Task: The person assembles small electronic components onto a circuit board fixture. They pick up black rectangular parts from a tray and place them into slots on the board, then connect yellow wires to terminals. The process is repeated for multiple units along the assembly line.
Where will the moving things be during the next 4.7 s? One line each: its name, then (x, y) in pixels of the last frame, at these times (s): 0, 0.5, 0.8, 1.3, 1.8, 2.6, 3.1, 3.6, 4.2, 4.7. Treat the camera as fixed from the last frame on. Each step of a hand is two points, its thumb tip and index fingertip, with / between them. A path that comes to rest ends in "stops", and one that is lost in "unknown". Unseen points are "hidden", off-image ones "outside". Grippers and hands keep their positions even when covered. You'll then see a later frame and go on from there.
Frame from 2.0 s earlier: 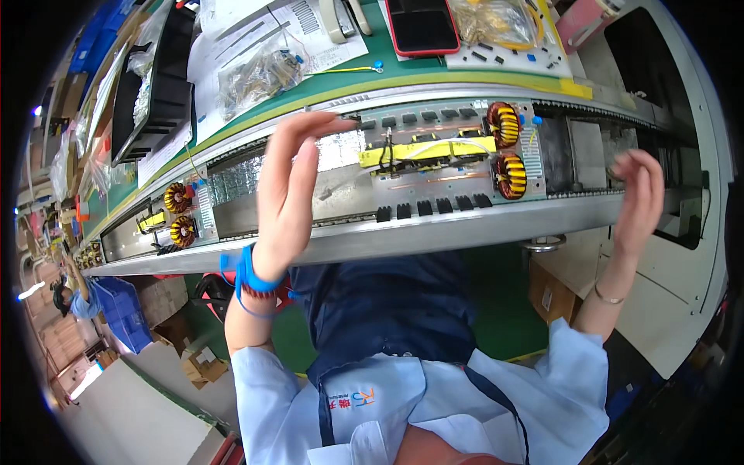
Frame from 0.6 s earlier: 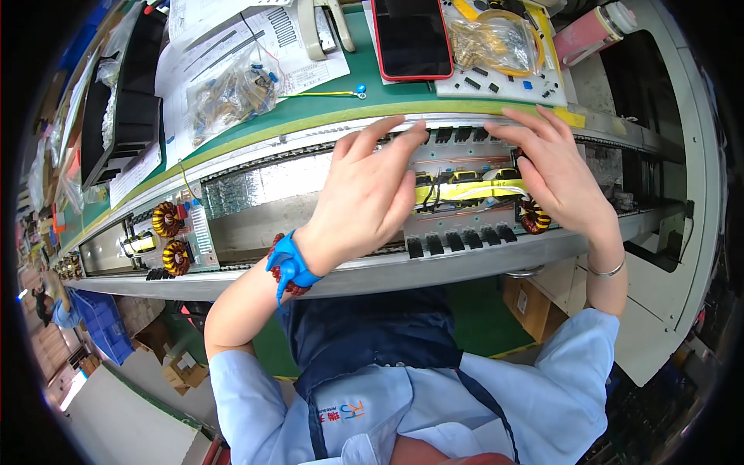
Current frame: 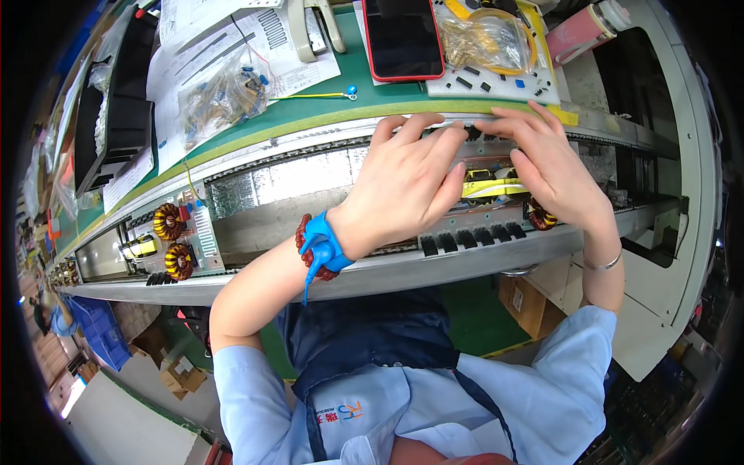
clear bag of blue and tan components: (223, 99) (223, 99) (223, 99) (215, 98) (213, 86) (57, 126) (74, 78) (81, 92) stops
clear bag of tan components: (484, 44) (484, 44) (475, 39) outside (244, 82) (106, 60) (113, 40) (134, 43) stops
left hand: (448, 171)/(461, 130) (421, 187)/(432, 144) (397, 222)/(414, 181) (237, 70)/(226, 71) (223, 65)/(222, 68) unknown
right hand: (517, 154)/(492, 129) (559, 122)/(550, 101) (505, 51)/(525, 46) outside (243, 53)/(244, 59) unknown

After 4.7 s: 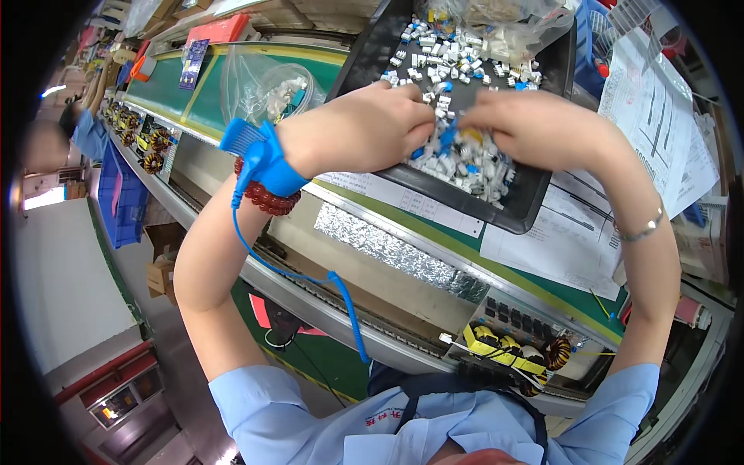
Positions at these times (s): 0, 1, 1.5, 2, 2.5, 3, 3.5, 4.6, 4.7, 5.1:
circuit board with yellow transformers and coils: (619, 398) (619, 398) (631, 387) (634, 388) (642, 387) (648, 388) (650, 418) hidden hidden hidden
circuit board with yellow transformers and coils: (514, 355) (514, 355) (539, 356) (540, 347) (530, 351) (498, 336) (494, 342) (493, 359) stops
left hand: (421, 133)/(419, 121) outside (539, 401)/(556, 391) (553, 388)/(561, 372) (546, 383)/(554, 368) (518, 366)/(527, 349) (518, 364)/(525, 347) (479, 386)/(492, 385) (476, 386)/(489, 385) (464, 383)/(476, 383)
right hand: (502, 127)/(475, 116) (580, 386)/(589, 375) (598, 355)/(614, 355) (604, 356)/(621, 357) (622, 363)/(633, 361) (638, 367)/(641, 368) (619, 362)/(620, 356) (565, 327)/(572, 325) (545, 334)/(552, 329) (546, 319)/(560, 319)

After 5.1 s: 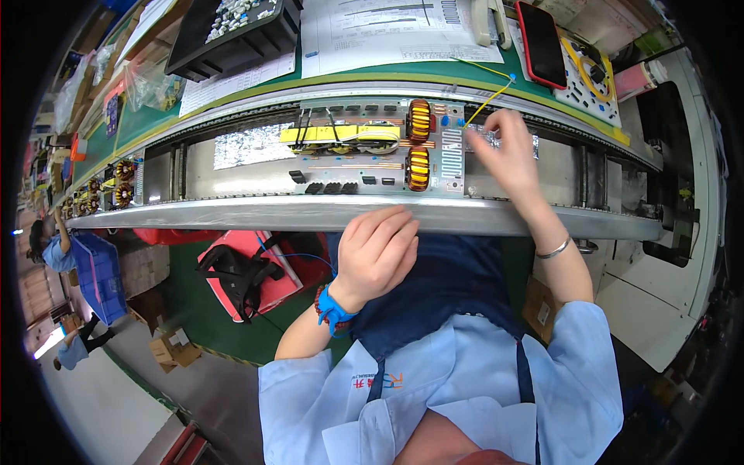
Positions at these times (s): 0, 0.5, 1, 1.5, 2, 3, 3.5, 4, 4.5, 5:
left hand: (407, 237)/(415, 224) (350, 226)/(356, 214) (389, 225)/(391, 194) (316, 211)/(319, 181) (339, 234)/(345, 213) (360, 88)/(387, 110) (356, 96)/(370, 79) (391, 108)/(401, 82) (409, 113)/(441, 85) (196, 222)/(207, 177)
right hand: (469, 135)/(486, 127) (470, 118)/(464, 97) (433, 228)/(418, 209) (440, 241)/(431, 231) (432, 248)/(422, 240) (434, 108)/(421, 106) (492, 109)/(479, 81) (491, 117)/(479, 88) (509, 110)/(496, 86) (381, 271)/(359, 217)

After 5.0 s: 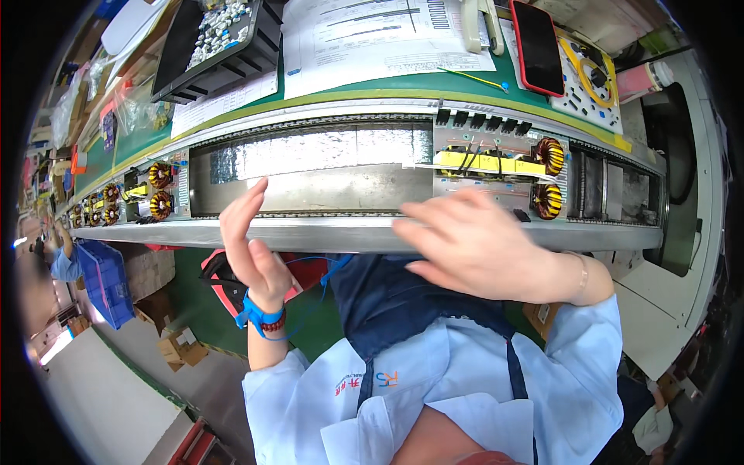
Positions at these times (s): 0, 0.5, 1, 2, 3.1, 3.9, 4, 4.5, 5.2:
circuit board with yellow transformers and coils: (145, 192) (145, 192) (145, 192) (145, 192) (145, 192) (145, 192) (145, 192) (145, 192) (235, 167)
left hand: (251, 239)/(257, 194) (222, 281)/(215, 254) (248, 267)/(244, 243) (537, 168)/(513, 178) (555, 218)/(573, 203) (593, 216)/(606, 203) (599, 218)/(610, 206) (223, 191)/(198, 181) (171, 173)/(178, 162)
right hand: (419, 272)/(402, 228) (410, 233)/(430, 205) (468, 228)/(474, 214) (539, 186)/(538, 158) (579, 197)/(587, 173) (609, 193)/(615, 176) (613, 193)/(617, 175) (636, 165)/(639, 137) (463, 103)/(460, 83)

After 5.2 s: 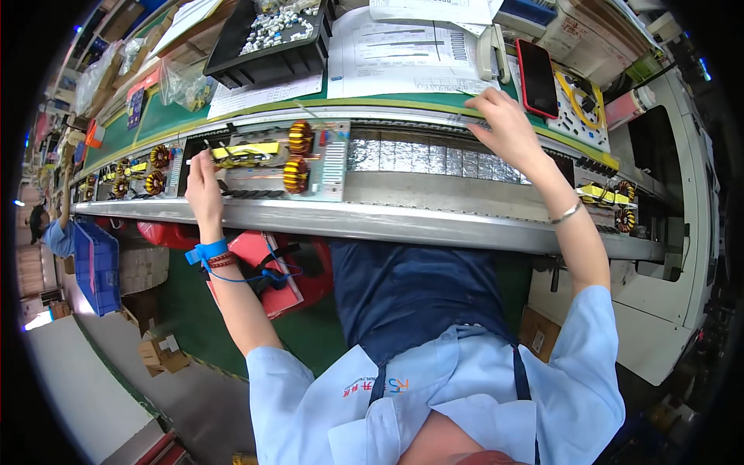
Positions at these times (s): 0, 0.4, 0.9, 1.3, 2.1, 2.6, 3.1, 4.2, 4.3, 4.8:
circuit board with yellow transformers and coils: (604, 198) (604, 198) (604, 198) (604, 198) (604, 198) (604, 198) (604, 198) (630, 208) (630, 208) (640, 210)
circuit board with yellow transformers and coils: (270, 157) (336, 157) (361, 161) (435, 170) stops
left hand: (203, 155)/(208, 150) (266, 154)/(263, 144) (292, 156)/(286, 144) (320, 160)/(311, 144) (335, 215)/(339, 183) (350, 229)/(359, 200) (377, 240)/(391, 217) (435, 249)/(454, 232) (441, 248)/(459, 232) (466, 244)/(485, 229)
right hand: (474, 125)/(472, 107) (464, 114)/(466, 110) (469, 159)/(473, 156) (470, 167)/(476, 160) (494, 201)/(487, 188) (466, 242)/(457, 227) (473, 248)/(464, 232) (591, 207)/(602, 203) (594, 206)/(606, 202) (611, 207)/(620, 204)

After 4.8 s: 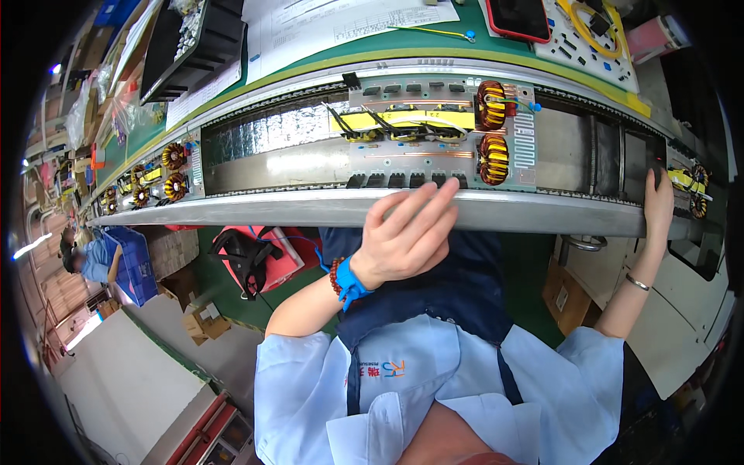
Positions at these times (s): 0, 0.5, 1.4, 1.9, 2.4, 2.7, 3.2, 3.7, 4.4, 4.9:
circuit board with yellow transformers and coils: (686, 183) (702, 193) (722, 180) (722, 180) hidden hidden hidden hidden hidden hidden
left hand: (428, 225)/(447, 208) (393, 180)/(411, 156) (477, 195)/(480, 175) (480, 186)/(483, 159) (465, 177)/(474, 154) (442, 150)/(439, 120) (452, 156)/(452, 129) (519, 37)/(522, 87) (503, 75)/(503, 68) (486, 62)/(505, 52)
right hand: (650, 168)/(662, 166) (676, 175)/(685, 182) (534, 185)/(525, 158) (524, 178)/(511, 148) (529, 172)/(516, 138) (498, 181)/(481, 155) (507, 184)/(491, 153) (566, 98)/(547, 97) (621, 116)/(606, 96) (608, 116)/(592, 96)

